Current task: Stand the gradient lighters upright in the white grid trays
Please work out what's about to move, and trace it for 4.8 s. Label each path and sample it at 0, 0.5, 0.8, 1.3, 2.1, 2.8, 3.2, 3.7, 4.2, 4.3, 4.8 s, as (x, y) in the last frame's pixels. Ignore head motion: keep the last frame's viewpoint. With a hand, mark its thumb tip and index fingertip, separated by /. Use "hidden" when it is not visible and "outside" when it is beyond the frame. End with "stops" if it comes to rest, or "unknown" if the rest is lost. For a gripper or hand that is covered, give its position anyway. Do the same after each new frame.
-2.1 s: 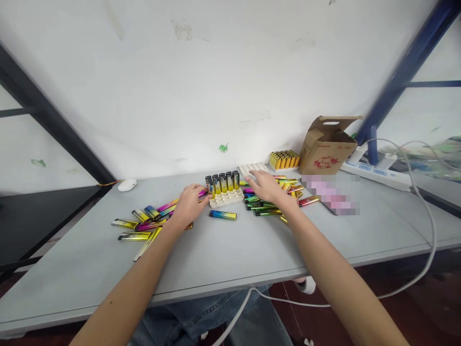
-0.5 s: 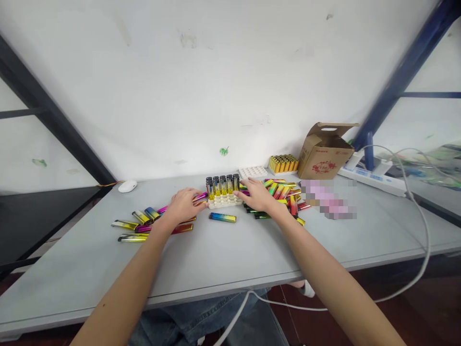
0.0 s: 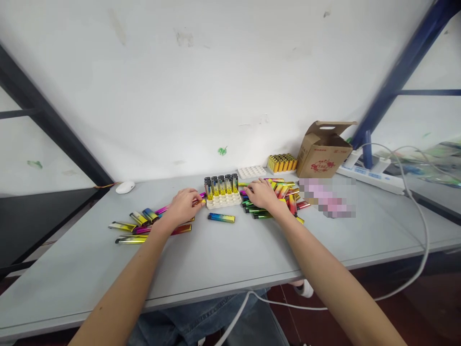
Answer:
green-yellow gradient lighter: hidden (245, 183) (244, 183) (243, 187) (249, 171) (248, 172) (246, 184) (245, 186) (246, 186) hidden hidden
silver-yellow gradient lighter: (138, 218) (138, 218) (138, 218) (138, 218) (138, 218) (138, 218) (138, 218) (136, 214) (134, 210) (150, 191) (228, 184)
left hand: (203, 203)/(201, 204) (202, 196)/(202, 199) (201, 199)/(201, 201) (203, 199)/(199, 189) (204, 201)/(203, 193) (204, 201)/(203, 196) (204, 201)/(204, 200) (159, 200)/(150, 185) (141, 213)/(130, 197) (157, 199)/(140, 180) (227, 200)/(226, 177)
right hand: (244, 188)/(247, 192) (247, 187)/(246, 182) (246, 189)/(246, 196) (248, 190)/(247, 198) (252, 174)/(247, 171) (250, 175)/(251, 169) (248, 187)/(247, 183) (247, 187)/(247, 184) (247, 185)/(246, 184) (244, 179)/(241, 179) (222, 190)/(222, 188)

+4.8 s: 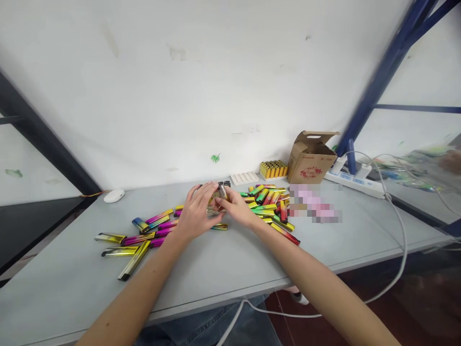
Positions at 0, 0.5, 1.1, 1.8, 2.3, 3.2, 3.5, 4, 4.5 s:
silver-yellow gradient lighter: (221, 193) (227, 195) (234, 197) (226, 199) (232, 195) (229, 196) (221, 196) (220, 199) (211, 197)
left hand: (220, 208)/(219, 186) (205, 200)/(201, 184) (212, 212)/(200, 184) (211, 209)/(199, 183) (210, 209)/(206, 184) (210, 205)/(200, 189) (207, 206)/(202, 202) (206, 206)/(203, 208) (205, 207)/(204, 208)

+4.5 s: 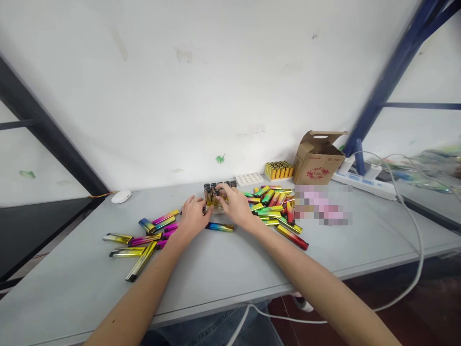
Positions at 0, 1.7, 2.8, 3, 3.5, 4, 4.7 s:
silver-yellow gradient lighter: (117, 238) (120, 238) (113, 234) (134, 224) (214, 186) (230, 194) (230, 195)
left hand: (210, 207)/(208, 208) (127, 238)/(123, 233) (125, 233)/(110, 228) (128, 223)/(111, 226) (216, 196)/(202, 171) (223, 209)/(213, 178) (224, 208)/(214, 184)
right hand: (218, 196)/(214, 188) (224, 201)/(219, 184) (224, 201)/(220, 184) (224, 201)/(219, 184) (225, 184)/(219, 186) (222, 188)/(222, 190) (234, 181)/(229, 188)

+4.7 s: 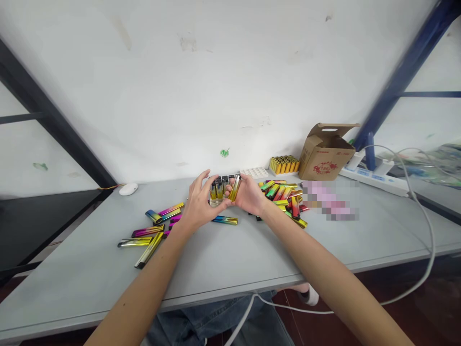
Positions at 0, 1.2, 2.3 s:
left hand: (229, 201)/(219, 177) (209, 188)/(213, 176) (214, 192)/(215, 180)
right hand: (239, 175)/(234, 182) (233, 184)/(233, 187) (232, 181)/(226, 184)

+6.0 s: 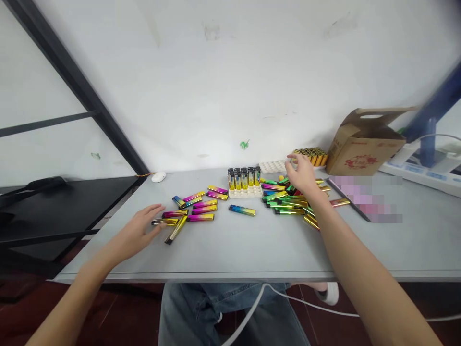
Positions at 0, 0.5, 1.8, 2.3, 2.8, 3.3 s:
silver-yellow gradient lighter: (165, 222) (156, 218) (258, 182) (260, 181) (259, 179) (257, 178)
left hand: (166, 224)/(169, 210) (155, 219)/(151, 216) (230, 181)/(230, 174) (230, 182)/(232, 175) (223, 178)/(225, 174) (221, 177)/(223, 173)
right hand: (287, 163)/(286, 158) (275, 165)/(269, 162) (254, 179)/(255, 179) (259, 172)/(261, 182) (256, 174)/(256, 182) (255, 168)/(253, 171)

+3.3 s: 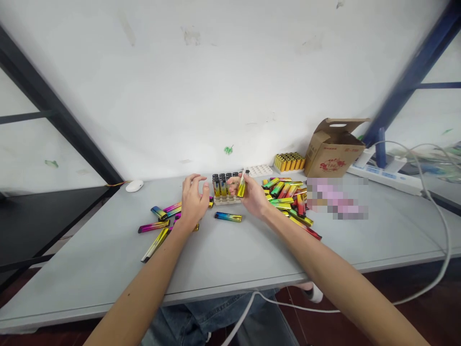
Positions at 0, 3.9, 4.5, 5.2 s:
silver-yellow gradient lighter: (155, 245) (258, 172) (254, 175) (250, 185)
left hand: (206, 184)/(208, 180) (215, 190)/(224, 180) (221, 193)/(224, 180) (221, 193)/(223, 180)
right hand: (241, 174)/(239, 177) (254, 168)/(257, 168) (248, 167)/(249, 173) (248, 172)/(249, 183)

